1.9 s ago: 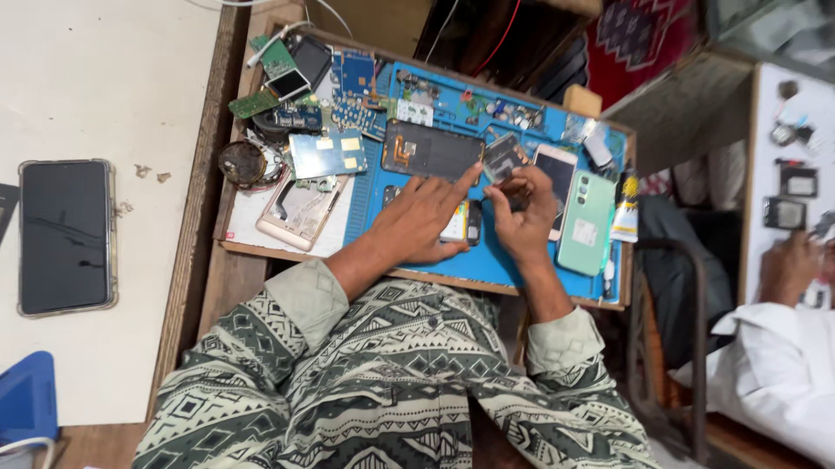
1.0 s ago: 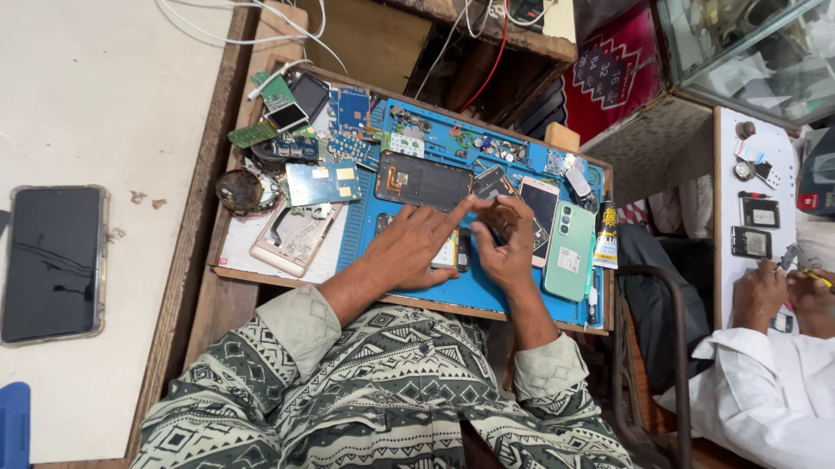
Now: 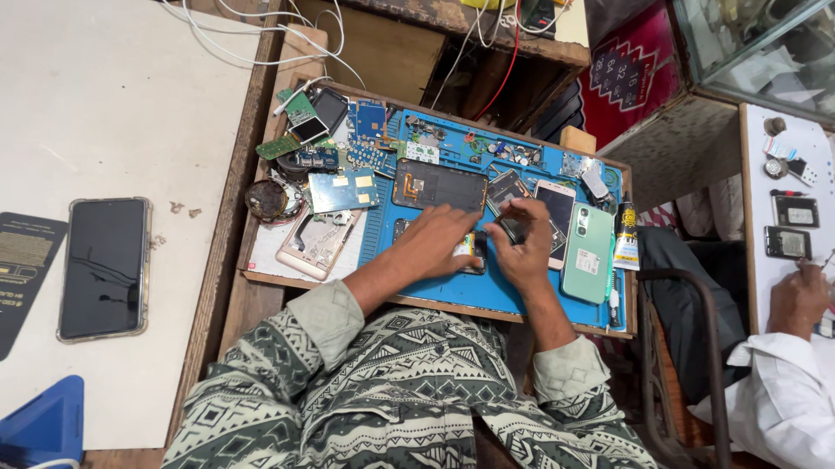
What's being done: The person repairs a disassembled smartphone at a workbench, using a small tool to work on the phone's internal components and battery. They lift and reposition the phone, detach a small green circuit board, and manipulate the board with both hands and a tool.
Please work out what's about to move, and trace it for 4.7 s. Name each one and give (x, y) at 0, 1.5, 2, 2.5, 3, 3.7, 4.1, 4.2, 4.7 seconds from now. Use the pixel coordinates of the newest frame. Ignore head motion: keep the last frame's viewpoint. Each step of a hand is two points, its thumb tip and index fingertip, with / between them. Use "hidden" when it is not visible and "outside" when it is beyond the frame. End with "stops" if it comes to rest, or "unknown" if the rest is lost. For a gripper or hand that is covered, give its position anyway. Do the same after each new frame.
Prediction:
opened smartphone with exposed battery: (463, 248) (460, 257) (457, 257) (454, 255) (453, 256) (453, 257) (453, 256) (453, 256) (441, 253)
small copper-colored screwdriver: (501, 219) (508, 222) (507, 222) (506, 225) (505, 224) (499, 226) (502, 225) (503, 225) (520, 221)
left hand: (478, 269)/(478, 216) (484, 244)/(480, 234) (472, 243)/(477, 236) (457, 247)/(473, 230) (457, 247)/(471, 233) (456, 247)/(470, 233) (458, 247)/(471, 232) (460, 246)/(471, 233) (474, 252)/(477, 241)
right hand: (491, 216)/(514, 196) (501, 220)/(528, 200) (506, 224)/(531, 206) (502, 226)/(525, 212) (501, 227)/(524, 212) (491, 228)/(512, 213) (496, 228)/(516, 211) (499, 226)/(522, 211) (514, 227)/(537, 210)

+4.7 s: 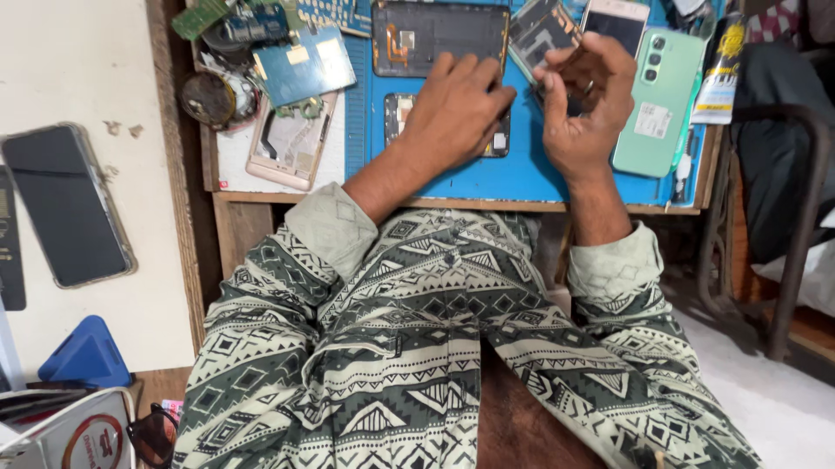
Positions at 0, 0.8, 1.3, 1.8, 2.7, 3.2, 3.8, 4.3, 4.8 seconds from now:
small copper-colored screwdriver: (561, 63) (550, 78) (552, 85) hidden hidden hidden hidden hidden (485, 104)
left hand: (498, 117)/(502, 100) (509, 84)/(508, 80) (497, 90)/(494, 85) (495, 90)/(500, 79) (501, 93)/(504, 79) (449, 33)/(451, 13) (448, 71)/(450, 50) (464, 161)/(468, 92) (466, 156)/(461, 89)
right hand: (552, 73)/(587, 40) (527, 88)/(536, 40) (527, 88)/(536, 46) (524, 95)/(521, 68) (490, 154)/(521, 87) (486, 163)/(516, 90) (485, 162)/(500, 84) (483, 162)/(499, 90) (498, 159)/(493, 89)

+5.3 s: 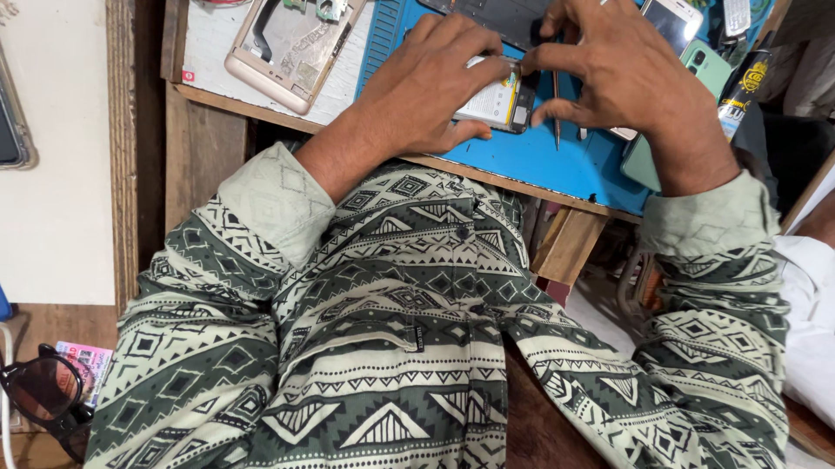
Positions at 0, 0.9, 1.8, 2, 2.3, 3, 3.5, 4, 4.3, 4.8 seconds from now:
opened smartphone with exposed battery: (488, 95) (479, 109) (471, 108) (475, 109) (474, 110) (475, 112) (471, 108) stops
small black speaker cover module: (524, 102) (511, 128) (588, 67) (559, 78) (550, 88) (563, 123) (530, 108) (531, 98) stops
left hand: (485, 142)/(505, 66) (467, 136)/(492, 62) (463, 143)/(488, 77) (460, 144)/(483, 88) (458, 143)/(478, 90) (457, 148)/(475, 100) (459, 146)/(478, 91) (462, 142)/(488, 73) (462, 144)/(495, 67) (461, 144)/(500, 67)
right hand: (542, 124)/(536, 72) (540, 114)/(508, 99) (605, 86)/(619, 82) (567, 89)/(584, 95) (558, 99)/(576, 101) (549, 97)/(570, 108) (524, 142)/(546, 133) (513, 140)/(546, 123) (514, 139)/(546, 120) (525, 136)/(548, 117)

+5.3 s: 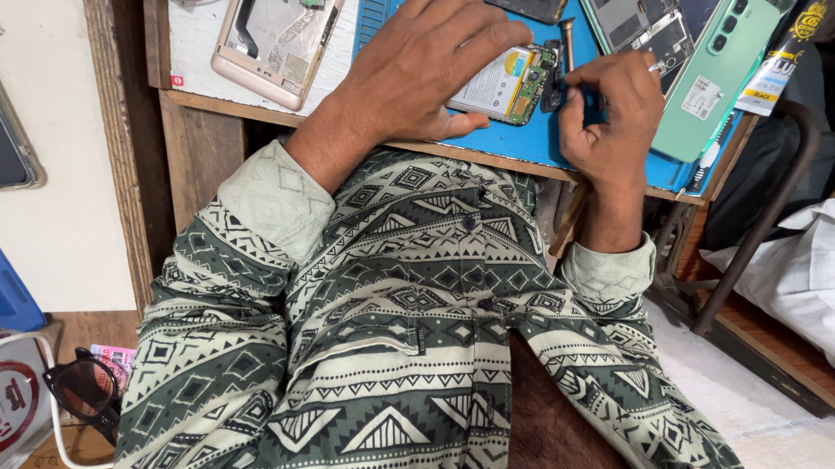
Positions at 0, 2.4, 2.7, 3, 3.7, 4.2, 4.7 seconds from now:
opened smartphone with exposed battery: (487, 82) outside outside (478, 41) (473, 49) (472, 56) (476, 64)

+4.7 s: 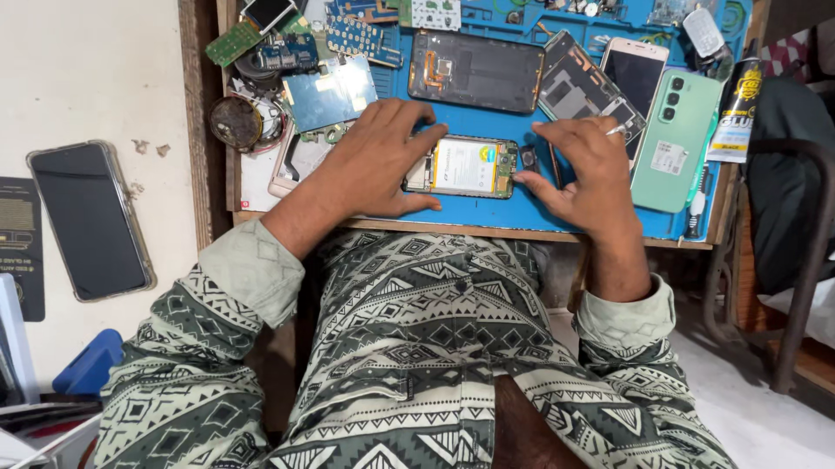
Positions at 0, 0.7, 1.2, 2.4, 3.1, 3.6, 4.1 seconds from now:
opened smartphone with exposed battery: (459, 165) (463, 169) (461, 171) (403, 137) (418, 142) (417, 141) (396, 137)
gray metal phone midframe: (586, 92) (586, 92) (586, 92) (586, 92) (583, 98) (571, 104) (571, 104)
rose-gold smartphone with dark screen: (633, 86) (633, 86) (633, 86) (633, 86) (624, 98) (622, 118) (622, 118)
left hand: (434, 205)/(439, 129) (432, 208)/(441, 129) (428, 201)/(440, 133) (449, 166)/(451, 134) (461, 171)/(463, 128) (459, 170)/(462, 126) (441, 163)/(440, 119)
right hand: (517, 179)/(538, 132) (535, 190)/(536, 143) (525, 179)/(536, 158) (497, 166)/(508, 143) (607, 82)/(614, 62) (649, 68)/(634, 60) (620, 101)/(626, 71)

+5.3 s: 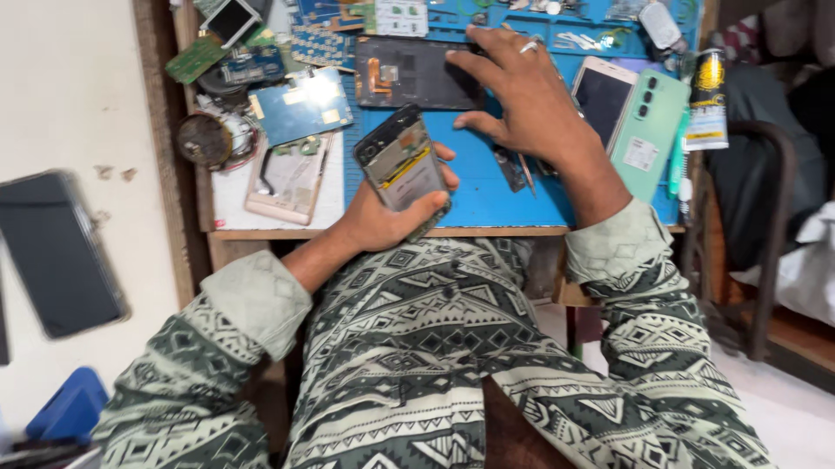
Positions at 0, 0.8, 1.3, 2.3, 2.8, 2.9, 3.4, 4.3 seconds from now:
opened smartphone with exposed battery: (403, 172) (398, 162) (398, 129) (398, 128) (407, 119) (403, 109) (407, 111) (406, 115)
left hand: (442, 199)/(445, 156) (435, 181)/(434, 140) (433, 153)/(439, 101) (424, 144)/(429, 99) (428, 138)/(421, 102) (428, 134)/(423, 99) (433, 125)/(432, 97) (433, 127)/(436, 107)
right hand: (464, 119)/(462, 52) (579, 40)/(576, 32) (622, 25)/(624, 23) (454, 110)/(444, 105) (436, 87)/(417, 84) (430, 91)/(413, 85) (422, 93)/(412, 75) (424, 92)/(413, 77)

